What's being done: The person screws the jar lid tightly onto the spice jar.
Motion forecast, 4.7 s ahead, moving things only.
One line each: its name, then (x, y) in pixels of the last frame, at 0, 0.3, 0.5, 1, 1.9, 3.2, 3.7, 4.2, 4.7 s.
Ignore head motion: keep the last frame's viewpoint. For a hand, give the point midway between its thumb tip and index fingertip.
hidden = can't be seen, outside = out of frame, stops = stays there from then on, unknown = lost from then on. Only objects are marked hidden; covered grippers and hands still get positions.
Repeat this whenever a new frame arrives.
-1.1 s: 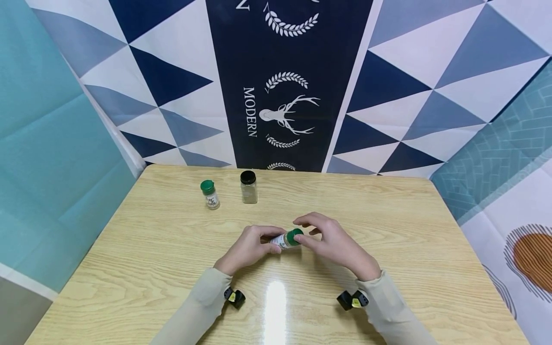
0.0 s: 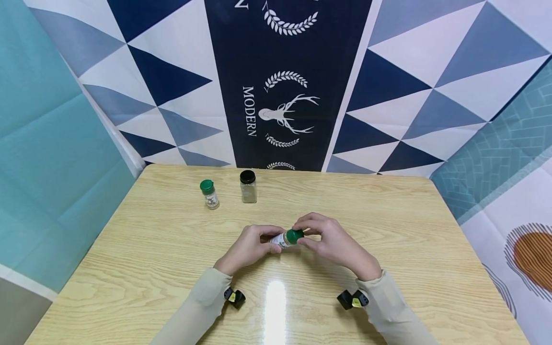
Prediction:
clear spice jar with green lid: (285, 239) (286, 238) (286, 238) (286, 237) (285, 236) (280, 234) (280, 233) (279, 228) (275, 220)
left hand: (292, 241) (292, 240) (293, 239) (294, 240) (292, 239) (287, 233) (285, 229) (284, 222) (280, 214)
right hand: (304, 237) (303, 235) (302, 234) (303, 233) (303, 232) (300, 230) (294, 231) (292, 227) (288, 218)

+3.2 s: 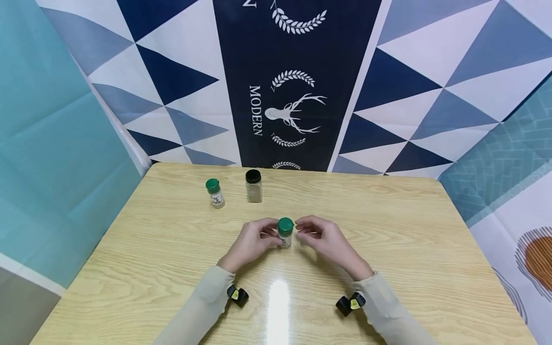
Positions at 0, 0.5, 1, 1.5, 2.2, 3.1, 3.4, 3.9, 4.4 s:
clear spice jar with green lid: (285, 234) (286, 233) (284, 228) (281, 220) (282, 211) (281, 203) (281, 199) (282, 196) (282, 193)
left hand: (293, 233) (290, 230) (289, 222) (286, 214) (286, 206) (286, 196) (286, 193) (283, 189) (284, 187)
right hand: (305, 230) (300, 231) (298, 227) (294, 218) (295, 210) (294, 201) (294, 198) stops

